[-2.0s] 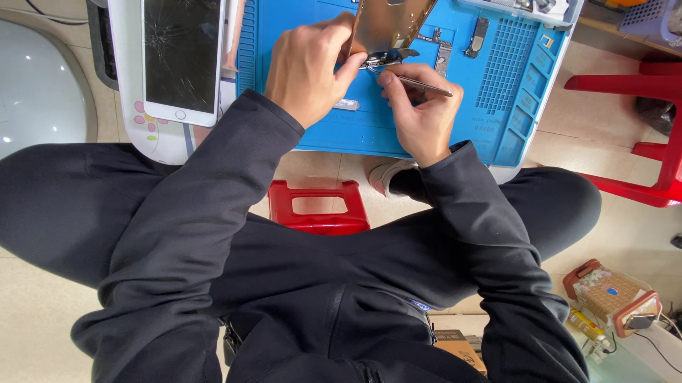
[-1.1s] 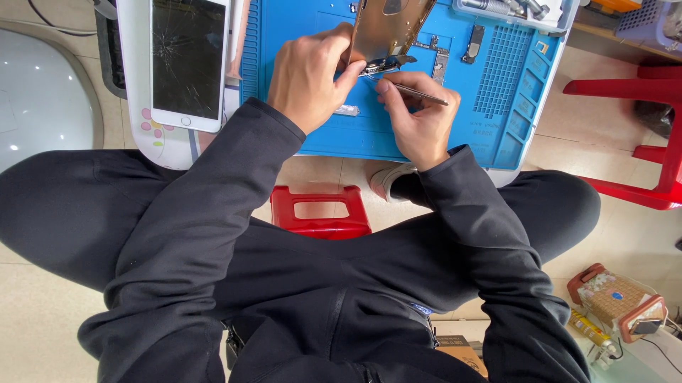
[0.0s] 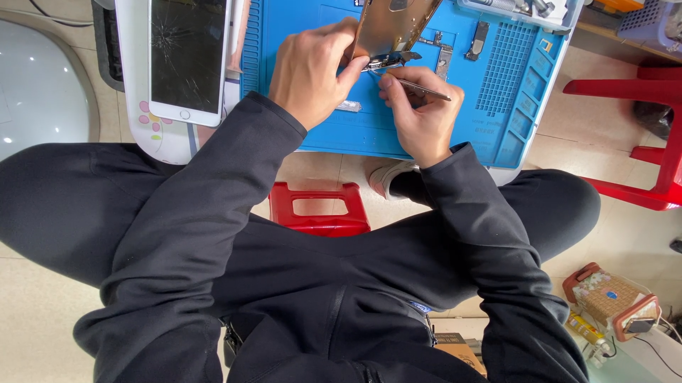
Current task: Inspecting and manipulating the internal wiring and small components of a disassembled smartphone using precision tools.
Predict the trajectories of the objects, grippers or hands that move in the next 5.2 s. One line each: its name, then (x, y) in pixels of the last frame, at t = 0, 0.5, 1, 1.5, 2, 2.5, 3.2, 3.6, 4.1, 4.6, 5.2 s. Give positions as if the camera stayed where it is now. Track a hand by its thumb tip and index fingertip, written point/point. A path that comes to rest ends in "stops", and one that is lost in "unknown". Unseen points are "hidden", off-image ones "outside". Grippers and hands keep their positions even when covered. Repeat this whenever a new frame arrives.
gold phone rear housing: (393, 23) (391, 25) (391, 25) (398, 20) (403, 27) (405, 32) (407, 25) (408, 18) stops
perforated metal tweezers: (417, 87) (416, 88) (417, 89) (561, 72) (548, 33) (522, 53) (490, 76) stops
gray precision screwdriver: hidden hidden hidden hidden hidden hidden outside (536, 37) (396, 83) (412, 55) (406, 52)
right hand: (386, 80)/(388, 73) (386, 81)/(388, 74) (386, 82)/(389, 75) (525, 82)/(553, 46) (542, 51)/(550, 46) (521, 48)/(528, 51) outside (553, 23)/(532, 29) (395, 76)/(395, 75) (405, 47)/(405, 46) (402, 47)/(401, 45)

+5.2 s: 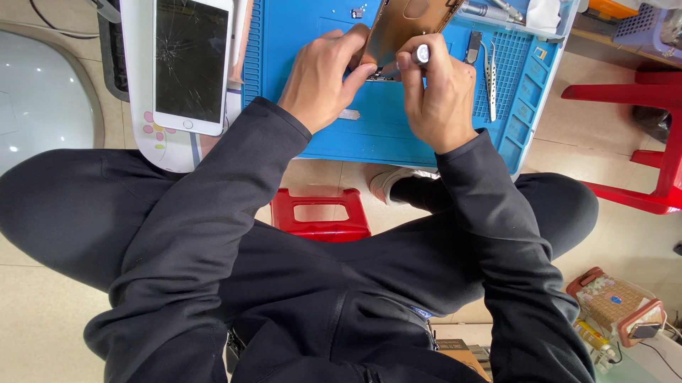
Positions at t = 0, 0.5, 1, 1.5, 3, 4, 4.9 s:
gray precision screwdriver: (410, 60) (407, 55) (401, 53) stops
right hand: (406, 55)/(405, 53) (389, 55)/(399, 32) (398, 56)/(404, 24) (397, 48)/(404, 28) (392, 55)/(397, 27) (388, 48)/(402, 40) (390, 54)/(396, 31)

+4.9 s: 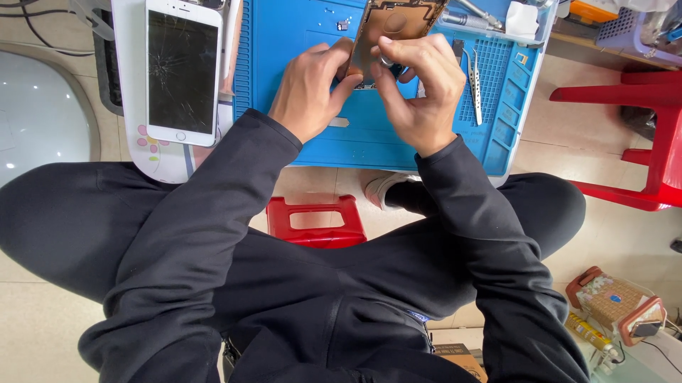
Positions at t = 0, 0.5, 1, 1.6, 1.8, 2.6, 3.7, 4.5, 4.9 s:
gray precision screwdriver: (386, 62) (391, 60) (435, 75) (387, 91) (384, 87) (382, 75) (378, 72) stops
right hand: (375, 66)/(378, 44) (371, 59)/(384, 45) (436, 59)/(453, 37) (381, 104)/(388, 66) (378, 99)/(389, 61) (371, 80)/(392, 54) (366, 79)/(382, 48) (368, 66)/(372, 52) (365, 73)/(373, 53)

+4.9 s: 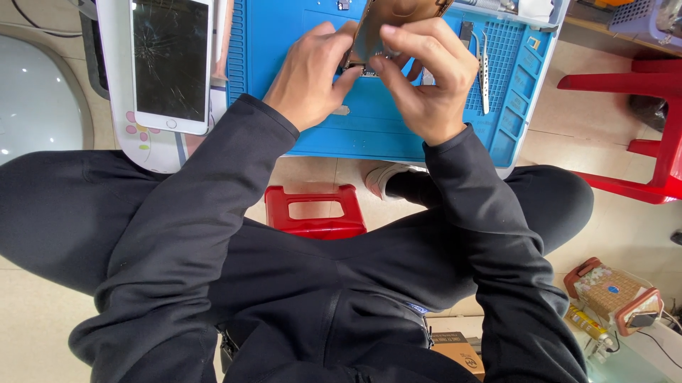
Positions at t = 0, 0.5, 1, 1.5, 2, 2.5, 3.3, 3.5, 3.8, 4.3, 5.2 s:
gold phone rear housing: (394, 18) (399, 18) (398, 16) (396, 17) (400, 16) (395, 23) outside (426, 3) (436, 56) (450, 34) (398, 66)
gray precision screwdriver: (387, 51) (390, 50) (387, 54) (386, 53) (394, 49) (479, 65) (499, 81) (552, 67) (510, 86) (555, 61) (479, 98)
left hand: (354, 69)/(351, 61) (354, 69)/(358, 54) (353, 70)/(352, 60) (353, 70)/(349, 64) (352, 70)/(357, 52) (356, 69)/(356, 54) (398, 82)/(382, 55) (350, 48)/(326, 9) (360, 51)/(330, 0) (391, 77)/(361, 10) (370, 75)/(379, 46)
right hand: (372, 56)/(381, 34) (389, 49)/(387, 29) (372, 61)/(384, 37) (382, 56)/(379, 35) (385, 51)/(389, 26) (492, 41)/(513, 11) (443, 60)/(438, 73) (486, 43)/(502, 35) (454, 52)/(463, 30) (490, 37)/(498, 35) (465, 61)/(441, 58)

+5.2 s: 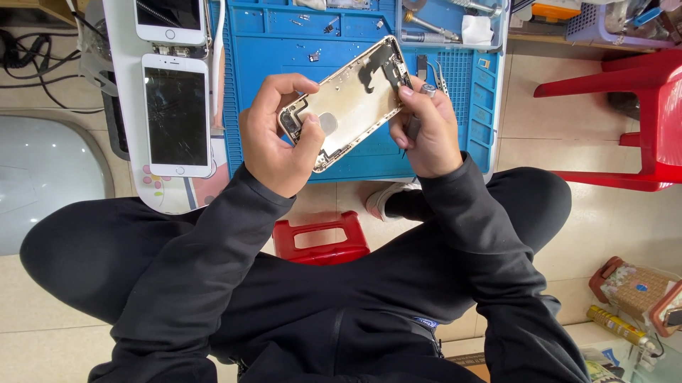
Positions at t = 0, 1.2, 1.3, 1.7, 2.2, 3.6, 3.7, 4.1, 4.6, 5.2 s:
gold phone rear housing: (345, 104) (316, 72) (317, 70) (318, 73) (324, 77) (317, 75) (315, 76) (325, 80) (329, 86) (316, 79)
perforated metal tweezers: (440, 78) (440, 78) (440, 78) (440, 78) (440, 78) (402, 117) (398, 115) (383, 119) (382, 113) (382, 112)
gray precision screwdriver: (417, 119) (445, 87) (475, 61) (475, 13) (446, 22) (438, 32) (438, 32) (438, 32) hidden hidden
left hand: (314, 116)/(316, 93) (306, 95)/(295, 76) (308, 93)/(295, 73) (307, 92)/(300, 79) (313, 90)/(309, 83) (305, 88)/(306, 64) (305, 88)/(307, 73) (313, 91)/(312, 86) (319, 97)/(315, 89) (305, 86)/(301, 79)
right hand: (408, 91)/(390, 91) (454, 61)/(423, 67) (488, 45)/(466, 52) (481, 23)/(485, 5) (460, 28)/(459, 19) (386, 125)/(385, 116) (386, 124)/(387, 108) (362, 130)/(362, 125) (364, 119)/(361, 116) (360, 114)/(360, 104)

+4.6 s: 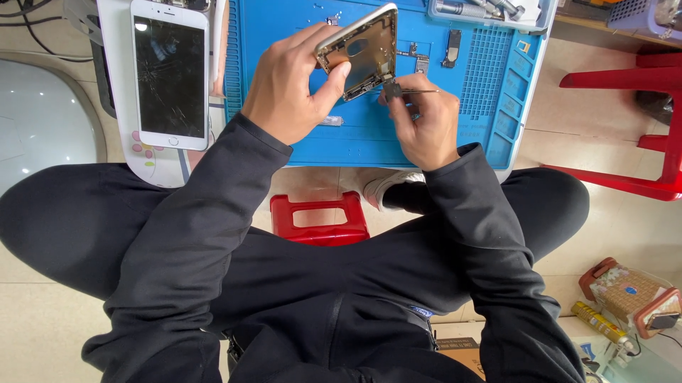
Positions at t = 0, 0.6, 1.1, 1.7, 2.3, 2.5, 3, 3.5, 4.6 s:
gold phone rear housing: (359, 53) (343, 43) (325, 31) (399, 28) (421, 36) (432, 35) (453, 35) (451, 35) (338, 76)
perforated metal tweezers: (411, 90) (413, 90) (460, 77) (491, 84) (512, 82) (519, 81) (544, 73) (540, 66) (391, 90)
left hand: (345, 65)/(342, 56) (330, 50)/(327, 42) (307, 43)/(301, 28) (324, 59)/(306, 26) (305, 61)/(304, 25) (332, 74)/(329, 79) (342, 77)/(337, 88) (334, 73)/(337, 69) (335, 58)/(346, 63)
right hand: (390, 95)/(388, 91) (386, 89)/(389, 78) (439, 65)/(435, 56) (455, 52)/(472, 54) (482, 51)/(508, 59) (498, 46)/(518, 59) (530, 44)/(541, 50) (519, 44)/(534, 51) (371, 97)/(378, 68)

